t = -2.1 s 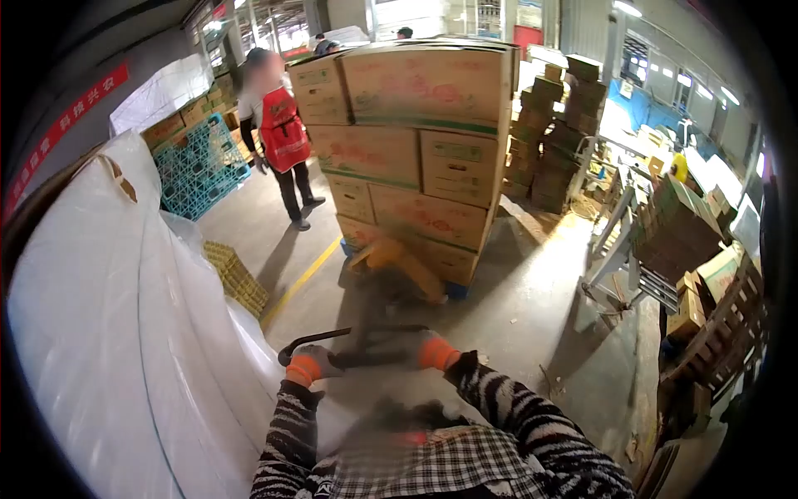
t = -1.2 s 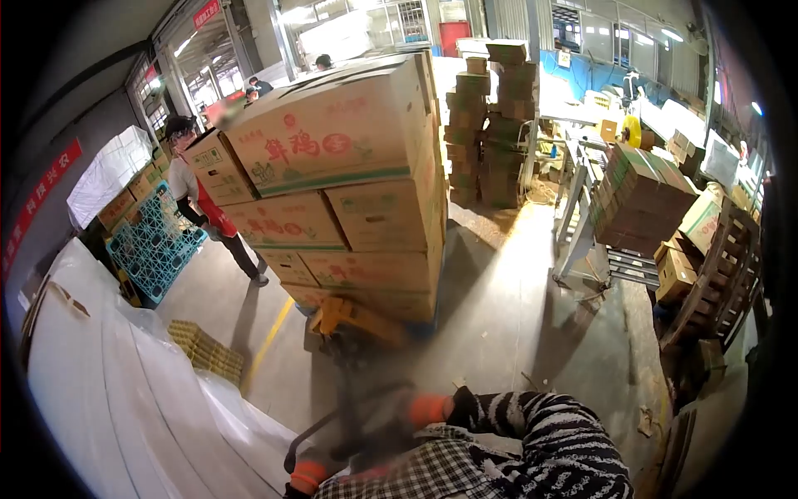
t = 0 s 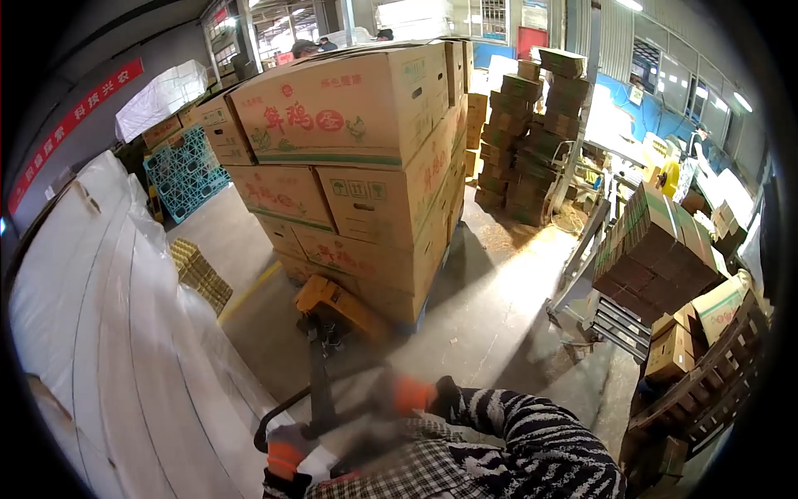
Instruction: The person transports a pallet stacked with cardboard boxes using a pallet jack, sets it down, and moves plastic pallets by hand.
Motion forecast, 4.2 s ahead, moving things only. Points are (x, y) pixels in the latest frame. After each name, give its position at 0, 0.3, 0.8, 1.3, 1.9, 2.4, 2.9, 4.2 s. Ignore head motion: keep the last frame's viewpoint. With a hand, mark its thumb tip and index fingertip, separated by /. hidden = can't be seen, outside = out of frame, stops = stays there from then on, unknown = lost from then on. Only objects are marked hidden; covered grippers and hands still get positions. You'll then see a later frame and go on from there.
orange pallet jack with black handle: (329, 307) (344, 327) (392, 350) (406, 392) (337, 479) outside outside outside
blue pallet stacked with cardboard boxes: (355, 187) (369, 192) (413, 202) (394, 222) (309, 337) (374, 412) outside (237, 394)
left hand: (319, 439)/(308, 435) (344, 456)/(333, 453) (417, 484)/(400, 478) outside outside outside unknown
right hand: (383, 407)/(380, 401) (406, 422)/(401, 417) (459, 429)/(450, 423) (466, 473)/(468, 457) outside outside outside outside

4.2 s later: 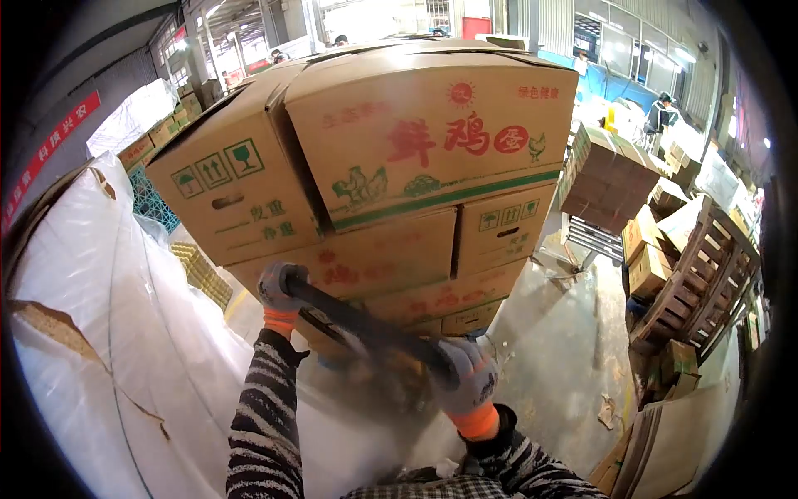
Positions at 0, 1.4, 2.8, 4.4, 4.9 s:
orange pallet jack with black handle: (389, 359) (373, 348) (465, 293) hidden hidden
blue pallet stacked with cardboard boxes: (380, 212) (339, 184) (423, 164) hidden hidden
left hand: (303, 275)/(297, 273) (365, 209)/(371, 203) (404, 220)/(401, 206) unknown
right hand: (429, 365)/(440, 342) (487, 307)/(482, 284) (522, 232)/(521, 213) unknown

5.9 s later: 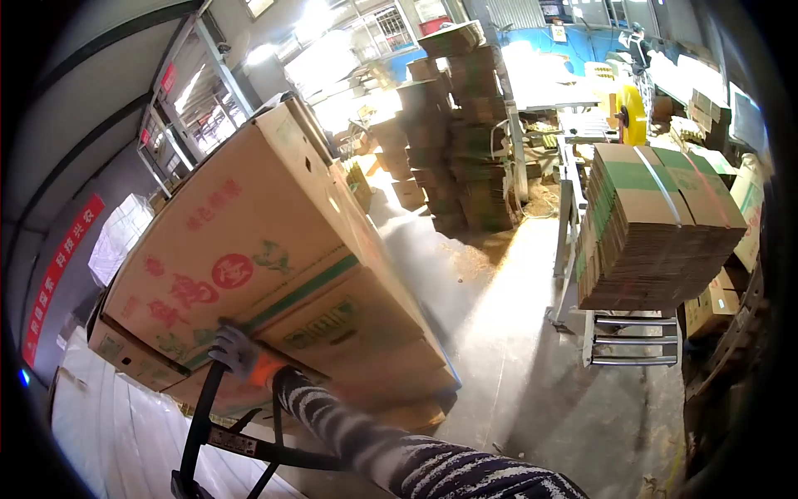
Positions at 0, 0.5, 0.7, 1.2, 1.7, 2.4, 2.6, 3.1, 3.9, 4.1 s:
orange pallet jack with black handle: (399, 424) (279, 446) (267, 452) (259, 451) (265, 497) outside outside outside hidden hidden
blue pallet stacked with cardboard boxes: (274, 293) (225, 321) (210, 334) (195, 327) (175, 354) (240, 478) (258, 488) outside hidden hidden
left hand: (189, 481)/(175, 475) (172, 458)/(159, 447) (166, 445)/(158, 439) (160, 442)/(171, 450) (175, 461)/(183, 464) outside outside outside unknown
right hand: (224, 368)/(213, 355) (208, 357)/(208, 350) (197, 370)/(200, 363) (204, 390)/(202, 378) (209, 472)/(209, 444) outside outside outside unknown

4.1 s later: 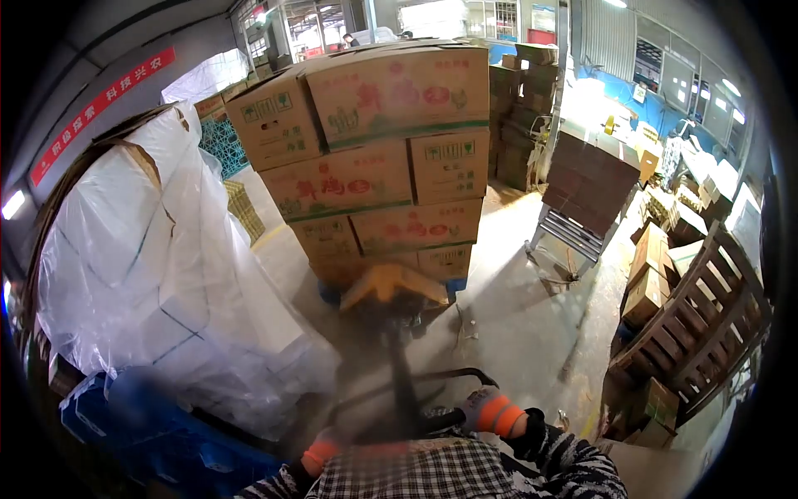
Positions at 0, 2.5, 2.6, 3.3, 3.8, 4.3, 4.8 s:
orange pallet jack with black handle: (389, 293) (349, 282) (358, 276) (384, 271) (399, 269) (422, 233) (433, 226)
blue pallet stacked with cardboard boxes: (380, 168) (348, 154) (350, 154) (365, 155) (375, 156) (391, 144) (393, 146)
left hand: (359, 444)/(356, 433) (375, 209)/(372, 196) (384, 207)/(380, 196) unknown
right hand: (465, 426)/(466, 414) (473, 273)/(482, 271) (475, 263)/(486, 258) unknown

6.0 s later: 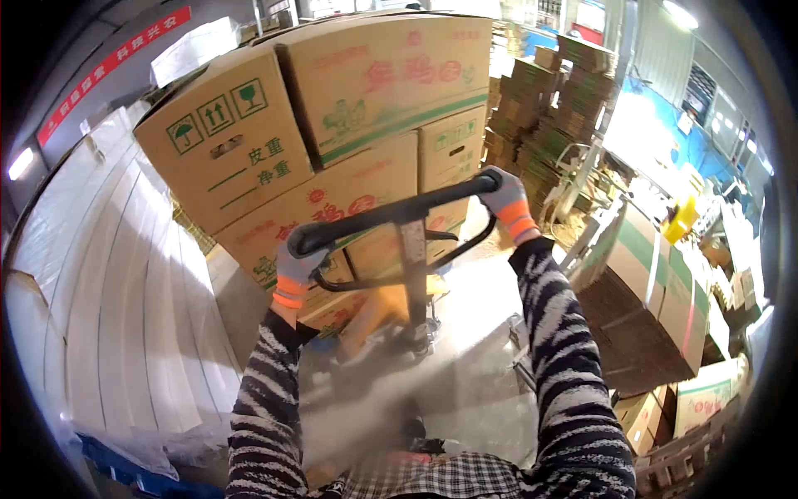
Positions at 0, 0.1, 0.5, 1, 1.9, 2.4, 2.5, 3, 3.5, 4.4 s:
orange pallet jack with black handle: (405, 306) (391, 294) (358, 320) (409, 293) (354, 295) (292, 324) (284, 330) (305, 378) (313, 415) outside
blue pallet stacked with cardboard boxes: (343, 162) (334, 155) (302, 157) (345, 150) (296, 140) (236, 197) (225, 204) (218, 252) (220, 286) (188, 432)
left hand: (320, 242)/(311, 223) (320, 259)/(324, 239) (354, 269)/(358, 254) (356, 283)/(369, 277) (373, 288)/(387, 264) (278, 388)/(291, 376) (273, 415)/(284, 406) (274, 442)/(280, 430) (277, 476)/(280, 466) outside
right hand: (480, 187)/(480, 178) (483, 193)/(482, 185) (504, 200)/(500, 193) (512, 218)/(510, 210) (504, 239)/(504, 223) (390, 428)/(410, 423) (365, 459)/(382, 457) (338, 488)/(358, 480) outside outside

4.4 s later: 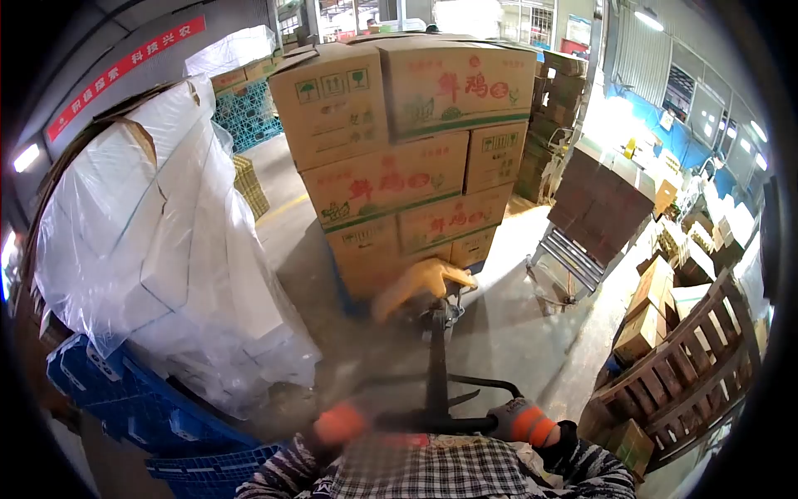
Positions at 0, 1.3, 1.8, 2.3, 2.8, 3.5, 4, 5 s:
orange pallet jack with black handle: (430, 287) (359, 335) (337, 284) (368, 273) (424, 277) (467, 271) (468, 255) (493, 203)
blue pallet stacked with cardboard boxes: (405, 162) (363, 177) (338, 157) (363, 151) (397, 154) (429, 145) (424, 140) (441, 122)
left hand: (376, 426)/(379, 410) (344, 245)/(353, 228) (355, 237)/(357, 225) (388, 224)/(385, 217) (423, 213)/(426, 199) (456, 203)/(458, 185) (469, 183)/(472, 161) (493, 151)/(494, 139)
right hand: (483, 434)/(491, 420) (427, 355)/(457, 339) (429, 349)/(438, 348) (479, 327)/(483, 325) (524, 288)/(533, 283) (560, 239)/(571, 225) (567, 209)/(575, 200) (562, 150)/(561, 145)

